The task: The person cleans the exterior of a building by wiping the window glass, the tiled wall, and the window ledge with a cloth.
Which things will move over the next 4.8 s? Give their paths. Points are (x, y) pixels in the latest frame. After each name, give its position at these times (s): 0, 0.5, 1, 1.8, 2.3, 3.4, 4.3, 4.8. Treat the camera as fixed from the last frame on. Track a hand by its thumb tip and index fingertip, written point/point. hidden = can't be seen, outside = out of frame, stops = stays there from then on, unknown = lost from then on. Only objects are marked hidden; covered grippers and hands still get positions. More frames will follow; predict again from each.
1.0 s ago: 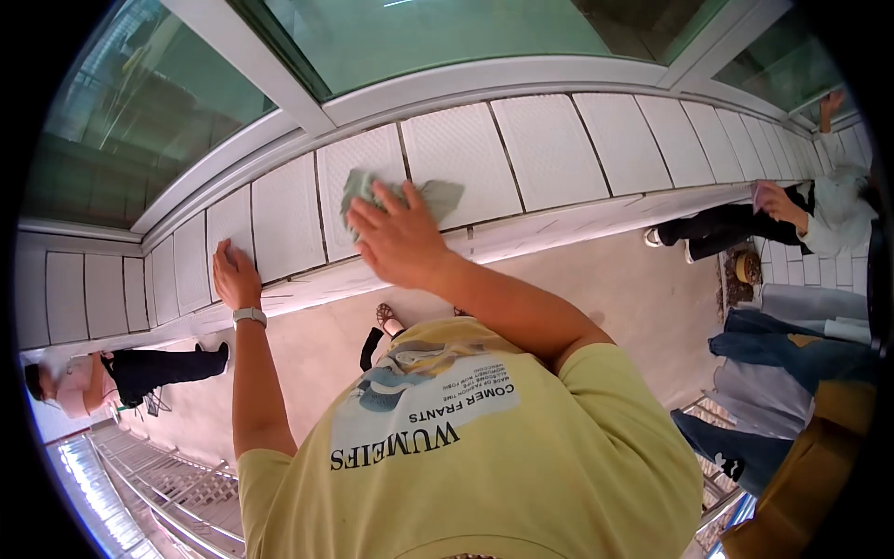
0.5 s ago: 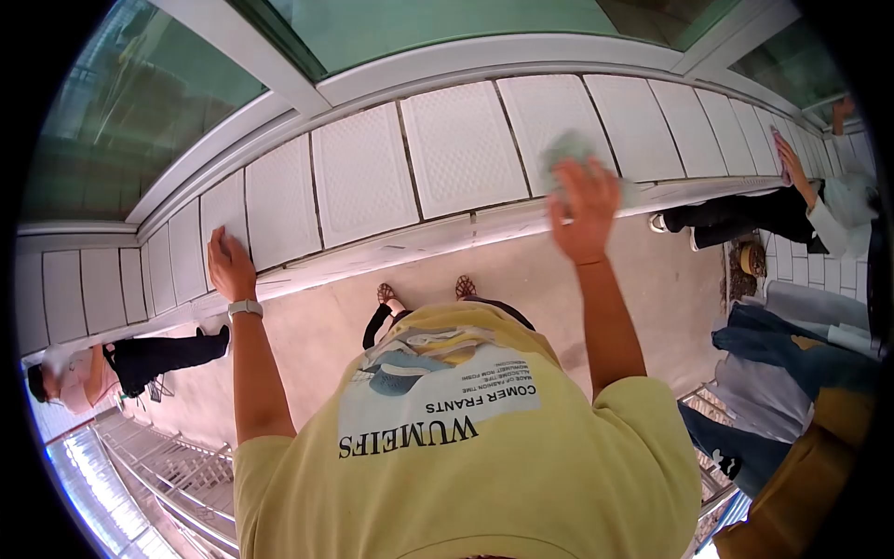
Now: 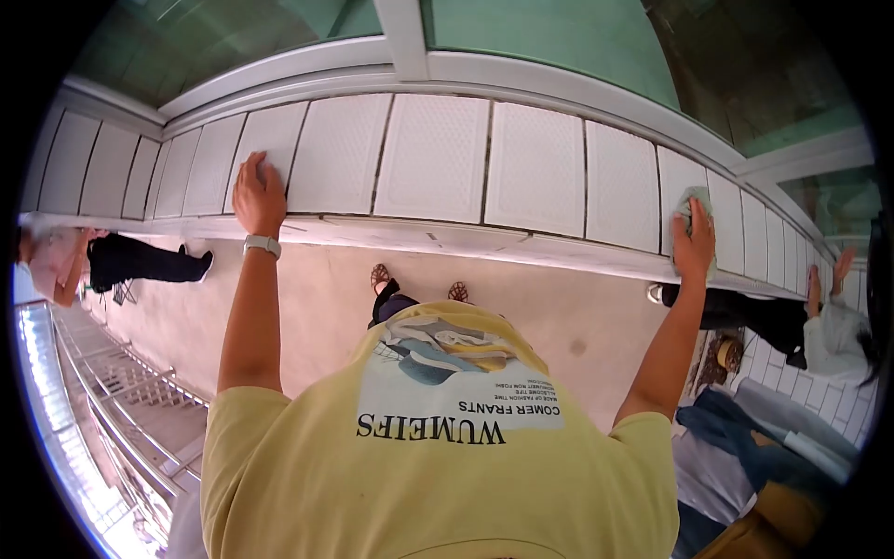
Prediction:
light green cleaning cloth: (696, 217) (642, 187) (542, 163) (714, 207) (720, 203) (696, 166) (498, 184) (635, 226)
right hand: (678, 213)/(692, 194) (603, 188)/(634, 165) (503, 180)/(519, 144) (701, 158)/(712, 167) (711, 159)/(725, 169) (682, 162)/(691, 157) (463, 208)/(467, 180) (615, 242)/(623, 221)

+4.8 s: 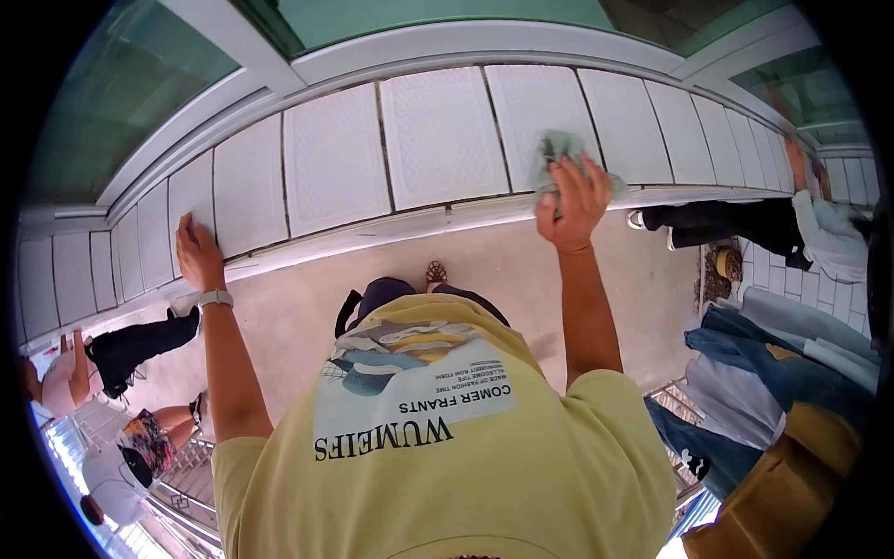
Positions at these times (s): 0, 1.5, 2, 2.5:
light green cleaning cloth: (566, 164) (563, 198) (442, 225) (394, 228)
right hand: (548, 186)/(551, 161) (580, 180)/(572, 186) (470, 195)/(452, 197) (425, 194)/(400, 196)

